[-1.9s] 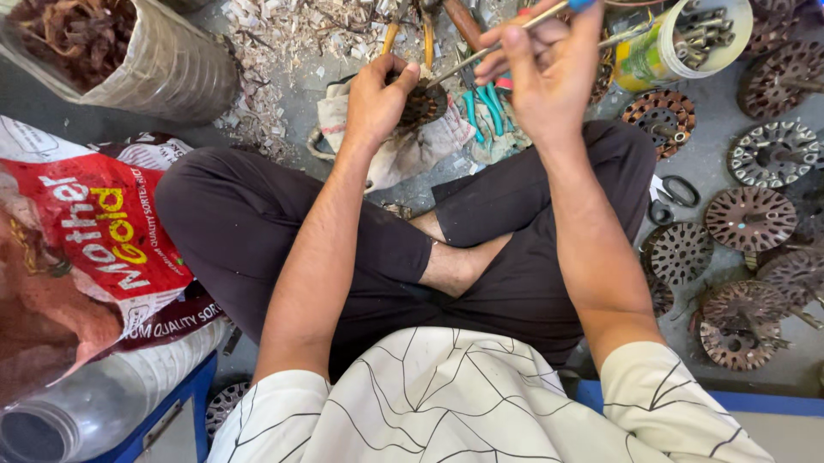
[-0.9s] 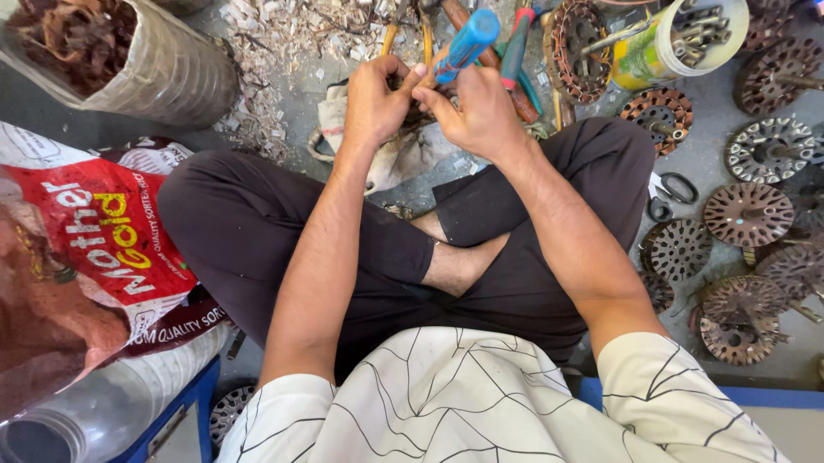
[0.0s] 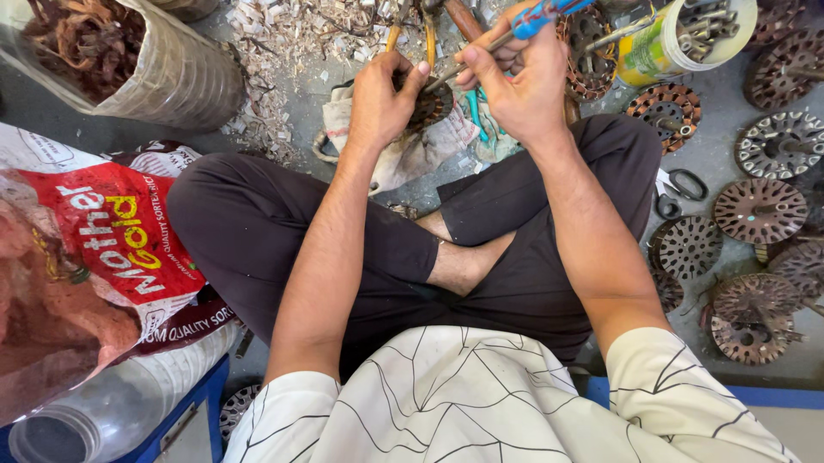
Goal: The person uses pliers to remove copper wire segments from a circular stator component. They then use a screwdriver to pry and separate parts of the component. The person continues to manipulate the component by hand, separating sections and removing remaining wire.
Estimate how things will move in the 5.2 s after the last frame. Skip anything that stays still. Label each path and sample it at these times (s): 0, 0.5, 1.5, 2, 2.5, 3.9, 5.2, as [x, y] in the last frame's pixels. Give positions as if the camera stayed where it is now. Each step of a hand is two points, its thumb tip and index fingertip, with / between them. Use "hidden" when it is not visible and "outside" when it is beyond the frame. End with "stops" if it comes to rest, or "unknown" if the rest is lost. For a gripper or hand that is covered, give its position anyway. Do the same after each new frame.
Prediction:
long blue-handled screwdriver: [518, 31] [462, 66] [526, 31] [498, 23] [481, 20] [530, 31] [416, 155]
left hand: [426, 67]/[406, 79] [420, 67]/[403, 77] [429, 76]/[418, 81] [421, 69]/[408, 77] [423, 71]/[407, 79] [429, 78]/[417, 76] [400, 63]/[391, 71]
right hand: [472, 47]/[496, 31] [426, 89]/[439, 72] [482, 42]/[504, 34] [471, 30]/[470, 35] [446, 39]/[449, 50] [488, 49]/[484, 55] [416, 147]/[408, 138]

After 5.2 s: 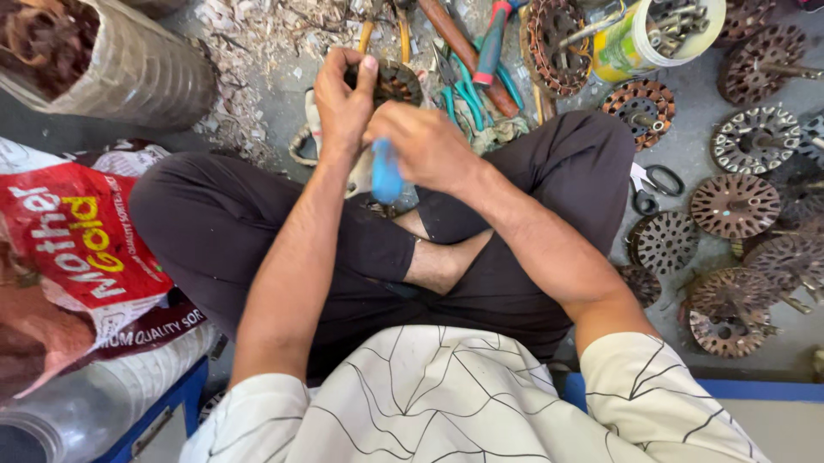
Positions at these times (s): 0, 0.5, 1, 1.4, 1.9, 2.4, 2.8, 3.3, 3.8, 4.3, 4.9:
round metal stator with copper wire remnants: [389, 87] [399, 100] [395, 97] [399, 102] [397, 104] [401, 105] [395, 104] [401, 99] [389, 92] [400, 105] [405, 105]
long blue-handled screwdriver: [384, 152] [504, 23] [510, 39] [489, 56] [493, 40] [473, 37] [430, 91] [515, 30] [458, 47] [516, 38] [457, 44]
left hand: [370, 59]/[363, 67] [393, 71]/[392, 62] [387, 66]/[385, 67] [400, 71]/[390, 80] [402, 73]/[390, 80] [407, 77]/[397, 84] [402, 75]/[395, 82] [407, 83]/[397, 77] [374, 70]/[373, 68] [386, 73]/[373, 87] [398, 71]/[384, 81]
right hand: [384, 145]/[374, 135] [462, 35]/[457, 45] [455, 50]/[453, 56] [436, 64]/[439, 68] [444, 51]/[441, 58] [426, 60]/[427, 69] [400, 111]/[408, 105] [466, 51]/[468, 65] [428, 58]/[433, 61] [463, 48]/[464, 56] [418, 63]/[423, 69]

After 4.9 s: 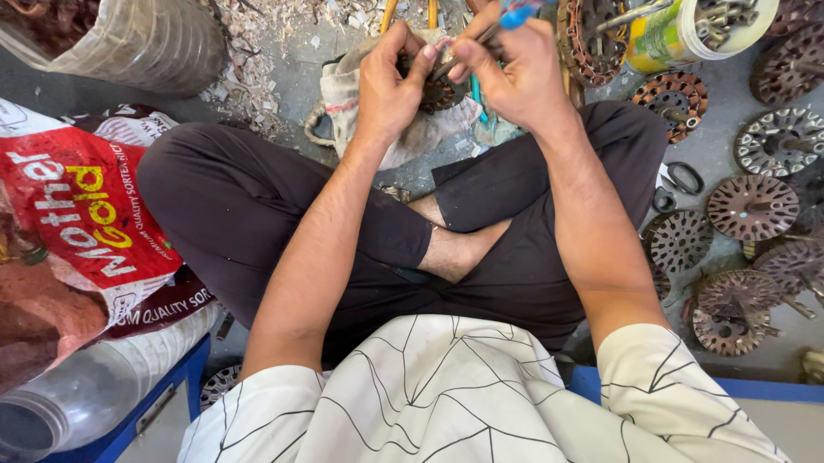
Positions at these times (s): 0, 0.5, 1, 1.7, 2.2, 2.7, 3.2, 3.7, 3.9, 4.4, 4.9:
round metal stator with copper wire remnants: [435, 85] [432, 84] [437, 82] [433, 86] [434, 82] [422, 79] [435, 83] [434, 84] [434, 86] [420, 69] [432, 79]
long blue-handled screwdriver: [505, 22] [488, 62] [548, 14] [546, 23] [548, 2] [501, 63] [561, 19] [537, 46] [518, 44] [422, 130] [556, 18]
left hand: [431, 48]/[414, 57] [426, 45]/[416, 50] [437, 56]/[429, 56] [428, 55]/[425, 55] [440, 55]/[432, 51] [422, 39]/[419, 45] [431, 48]/[426, 52] [440, 55]/[433, 56] [441, 54]/[423, 64] [426, 40]/[416, 49] [440, 52]/[430, 52]
right hand: [460, 41]/[464, 47] [444, 76]/[454, 75] [494, 34]/[491, 44] [491, 41]/[493, 49] [503, 19]/[500, 27] [453, 70]/[459, 72] [507, 33]/[507, 43] [481, 57]/[485, 60] [468, 62]/[473, 69] [429, 131]/[412, 118] [501, 30]/[503, 37]

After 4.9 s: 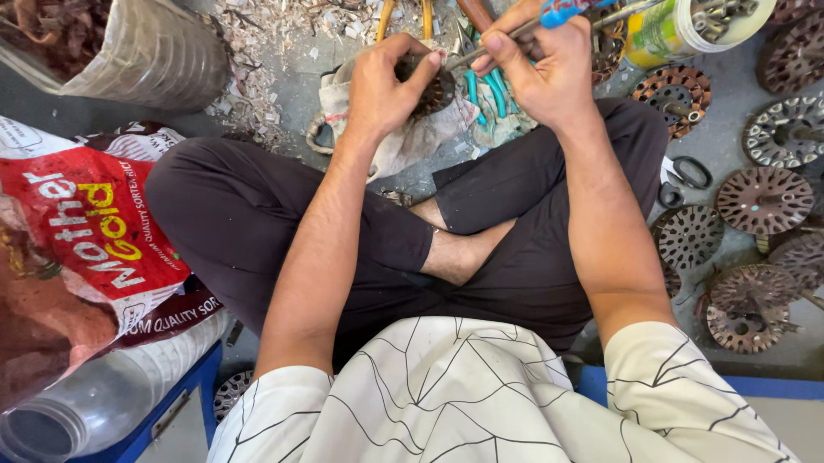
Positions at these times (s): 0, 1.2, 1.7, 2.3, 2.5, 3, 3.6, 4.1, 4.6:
long blue-handled screwdriver: [543, 19] [527, 36] [533, 28] [551, 26] [545, 29] [518, 41] [414, 138] [556, 7] [553, 6]
left hand: [433, 57]/[424, 58] [429, 57]/[418, 57] [442, 68]/[421, 66] [416, 52]/[404, 57] [416, 54]/[415, 50] [435, 58]/[424, 62] [414, 38]/[406, 55] [421, 44]/[424, 43] [432, 53]/[422, 54]
right hand: [490, 34]/[492, 41] [474, 53]/[480, 60] [481, 48]/[483, 54] [493, 36]/[496, 47] [489, 39]/[492, 48] [468, 54]/[475, 64] [424, 110]/[415, 107] [504, 21]/[502, 29] [500, 21]/[501, 28]

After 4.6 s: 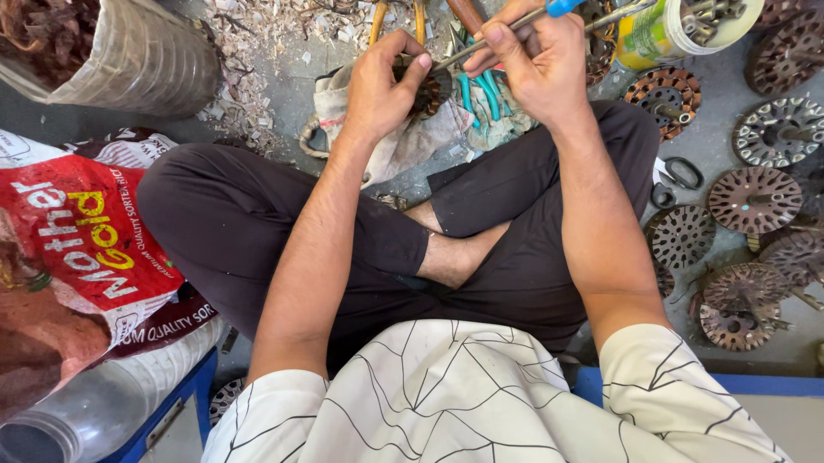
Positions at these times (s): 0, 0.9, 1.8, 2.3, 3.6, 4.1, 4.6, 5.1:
long blue-handled screwdriver: [543, 12] [520, 20] [451, 94] [531, 25] [468, 46] [500, 26] [440, 83] [558, 14]
right hand: [492, 27]/[493, 34] [468, 48]/[467, 50] [426, 114]/[428, 104] [490, 42]/[493, 51] [435, 71]/[439, 67] [453, 50]/[458, 56] [417, 96]/[430, 97] [505, 24]/[503, 34]

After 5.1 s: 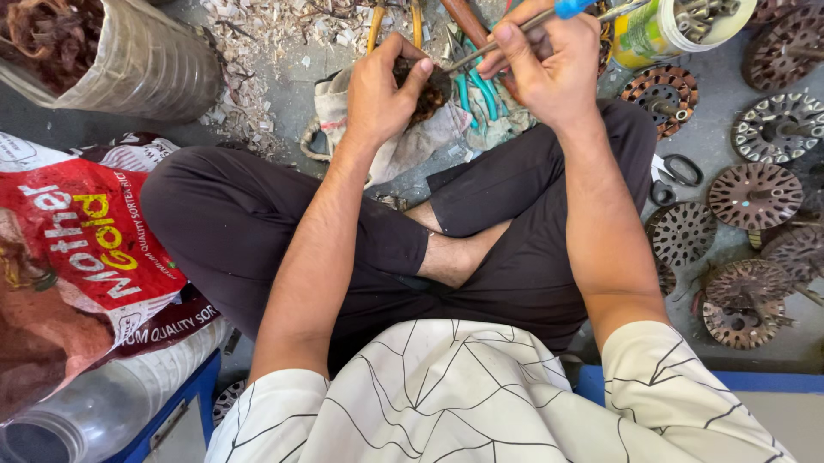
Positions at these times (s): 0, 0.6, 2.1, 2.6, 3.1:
long blue-handled screwdriver: [551, 13] [533, 11] [527, 1] [458, 14] [448, 20]
left hand: [426, 63]/[415, 63] [419, 60]/[411, 64] [406, 48]/[394, 52] [402, 50]/[392, 56] [398, 50]/[387, 59]
right hand: [498, 23]/[497, 33] [484, 30]/[483, 39] [503, 11]/[514, 21] [449, 60]/[457, 36] [410, 96]/[421, 87]

